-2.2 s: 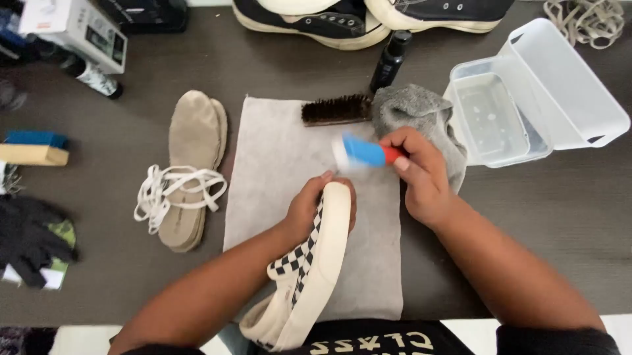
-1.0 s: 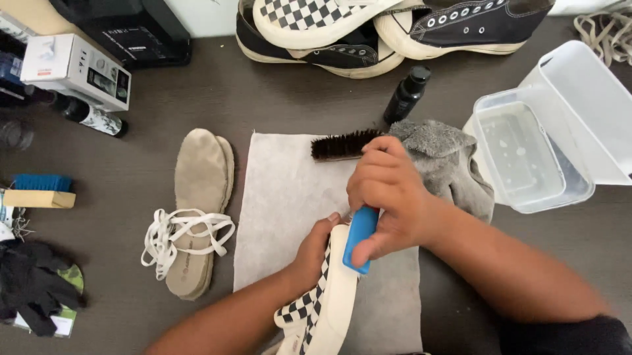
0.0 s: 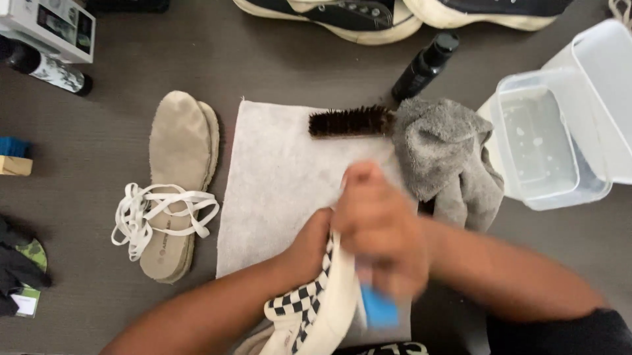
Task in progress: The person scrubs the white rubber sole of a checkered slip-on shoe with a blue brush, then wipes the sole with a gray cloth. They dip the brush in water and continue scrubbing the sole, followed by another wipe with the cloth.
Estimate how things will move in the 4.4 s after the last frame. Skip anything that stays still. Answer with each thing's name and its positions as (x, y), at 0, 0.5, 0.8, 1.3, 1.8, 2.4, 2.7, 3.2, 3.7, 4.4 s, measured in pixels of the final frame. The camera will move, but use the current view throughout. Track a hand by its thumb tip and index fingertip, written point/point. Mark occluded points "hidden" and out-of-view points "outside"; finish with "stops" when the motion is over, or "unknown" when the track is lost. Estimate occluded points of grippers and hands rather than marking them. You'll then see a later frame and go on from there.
blue brush with red grip: (375, 294) (363, 276) (363, 258) (374, 267) (368, 295) (366, 262) (367, 247) (378, 285) (361, 229) (366, 248)
left hand: (338, 199)/(347, 217) (340, 223)/(334, 245) (342, 202)/(341, 224) (343, 236)/(328, 245) (351, 228)/(333, 219) (336, 223)/(337, 243) (337, 217)/(337, 233) (335, 222)/(334, 238) (336, 208)/(342, 234) (331, 214)/(341, 233)
right hand: (361, 270)/(354, 259) (344, 230)/(364, 239) (370, 229)/(353, 227) (370, 260)/(357, 233) (365, 267)/(348, 246) (361, 239)/(359, 231) (369, 234)/(353, 217) (371, 263)/(359, 247) (358, 204)/(355, 204) (370, 217)/(358, 213)

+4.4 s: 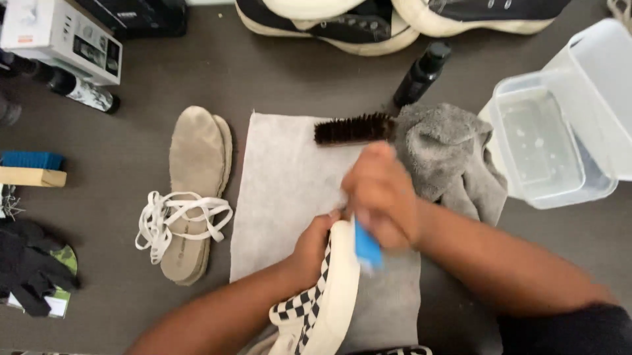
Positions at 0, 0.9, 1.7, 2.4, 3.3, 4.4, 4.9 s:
blue brush with red grip: (365, 241) (367, 248) (369, 287) (363, 225) (369, 303) (364, 252) (367, 269)
left hand: (338, 214)/(347, 232) (343, 220)/(341, 235) (345, 233)/(355, 247) (346, 217)/(351, 239) (331, 208)/(344, 223) (346, 206)/(366, 244) (341, 204)/(358, 245)
right hand: (369, 211)/(357, 208) (375, 214)/(356, 231) (357, 248)/(360, 255) (363, 197)/(352, 205) (362, 202)/(358, 213) (367, 212)/(362, 222) (377, 257)/(370, 250)

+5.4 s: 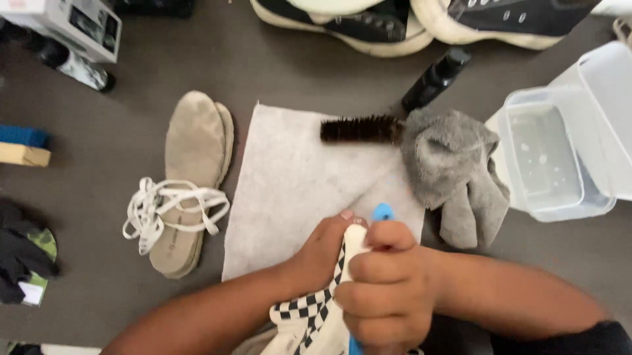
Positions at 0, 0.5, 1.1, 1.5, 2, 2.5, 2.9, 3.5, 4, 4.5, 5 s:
checkered slip-on shoe: (321, 310) (326, 313) (323, 316) (320, 323) (322, 318) (293, 332) (316, 315) (319, 316) (314, 314) (313, 310) (306, 316)
blue brush with red grip: (370, 276) (362, 242) (365, 228) (369, 281) (379, 265) (349, 295) (364, 254) (357, 233) (371, 263) (351, 311) (340, 252)
left hand: (351, 211)/(363, 244) (346, 230)/(342, 249) (332, 236)/(334, 260) (355, 246)/(347, 249) (348, 254)/(330, 254) (352, 240)/(341, 247) (345, 251)/(326, 252) (344, 237)/(331, 246) (341, 225)/(343, 248) (344, 235)/(322, 241) (344, 237)/(345, 237)
right hand: (324, 263)/(336, 261) (361, 213)/(357, 222) (364, 202)/(368, 214) (357, 245)/(362, 253) (373, 225)/(374, 238) outside/(349, 334) (360, 220)/(363, 229) (356, 224)/(365, 234) (360, 233)/(358, 237) (327, 218)/(341, 226) (356, 216)/(352, 219)

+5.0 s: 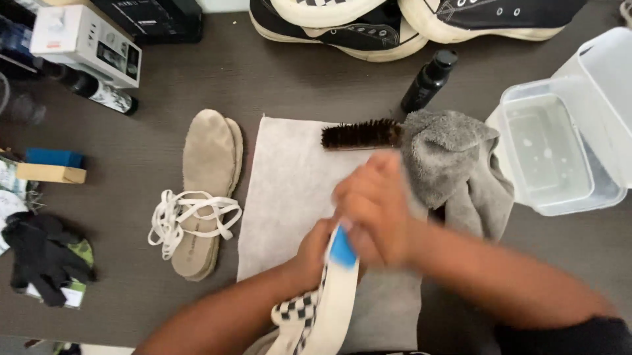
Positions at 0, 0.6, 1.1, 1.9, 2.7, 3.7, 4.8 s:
blue brush with red grip: (343, 244) (362, 233) (360, 291) (358, 230) (360, 231) (360, 234) (358, 220)
left hand: (354, 231)/(356, 231) (355, 218)/(350, 235) (360, 228)/(369, 237) (361, 223)/(367, 239) (356, 218)/(356, 235) (368, 216)/(368, 236) (351, 223)/(357, 232)
right hand: (356, 208)/(355, 212) (357, 213)/(361, 222) (349, 253)/(346, 249) (349, 204)/(345, 217) (366, 218)/(356, 223) (361, 203)/(361, 215) (363, 190)/(376, 201)

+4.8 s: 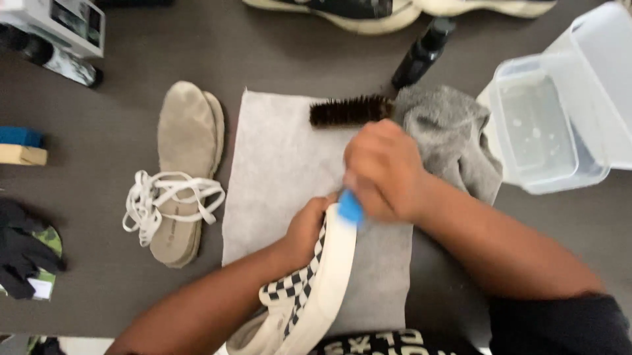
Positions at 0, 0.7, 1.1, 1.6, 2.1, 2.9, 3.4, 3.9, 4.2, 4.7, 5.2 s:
checkered slip-on shoe: (307, 291) (313, 297) (318, 296) (323, 300) (320, 301) (315, 298) (312, 303) (314, 304) (316, 311) (315, 296) (310, 299)
blue brush with red grip: (349, 205) (345, 201) (348, 249) (356, 228) (355, 256) (359, 275) (356, 289) (369, 308) (352, 290) (357, 238) (365, 253)
left hand: (340, 210)/(345, 219) (347, 213)/(348, 219) (357, 223)/(358, 232) (357, 226)/(352, 231) (355, 230)/(341, 236) (353, 229)/(338, 241) (350, 229)/(336, 237) (350, 223)/(345, 241) (348, 235)/(330, 235) (353, 234)/(340, 242) (350, 229)/(343, 243)
right hand: (353, 175)/(366, 186) (337, 180)/(343, 191) (336, 210)/(343, 216) (352, 209)/(370, 212) (355, 234)/(377, 239) (358, 245)/(376, 247) (347, 254)/(362, 252) (357, 192)/(366, 200) (357, 244)/(364, 244) (358, 217)/(371, 221) (366, 231)/(358, 235)

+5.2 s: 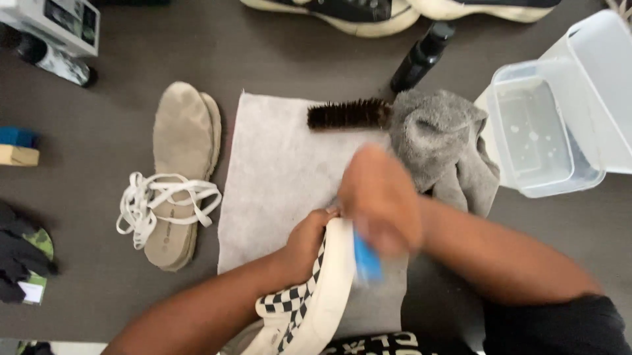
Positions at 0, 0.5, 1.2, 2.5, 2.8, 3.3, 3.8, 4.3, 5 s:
checkered slip-on shoe: (307, 301) (307, 299) (298, 279) (293, 287) (295, 279) (301, 278) (305, 275) (300, 291) (300, 272)
blue brush with red grip: (365, 256) (369, 289) (349, 160) (368, 225) (368, 225) (368, 225) (368, 225) (368, 225) hidden
gray fluffy cloth: (444, 146) (444, 146) (444, 146) (422, 145) (422, 210) (290, 249) (325, 281) (353, 321) (360, 260)
left hand: (347, 231)/(340, 245) (336, 210)/(336, 225) (335, 192)/(346, 203) (326, 177)/(338, 213) (331, 179)/(342, 204) (347, 185)/(349, 186) (342, 189)/(338, 172) (322, 177)/(326, 204) (334, 199)/(319, 161)
right hand: (366, 234)/(357, 237) (364, 247)/(347, 250) (367, 128)/(370, 141) (431, 160)/(443, 108) (423, 177)/(446, 116) (329, 219)/(305, 195) (352, 268)/(339, 231) (349, 348)/(347, 309) (369, 182)/(369, 145)

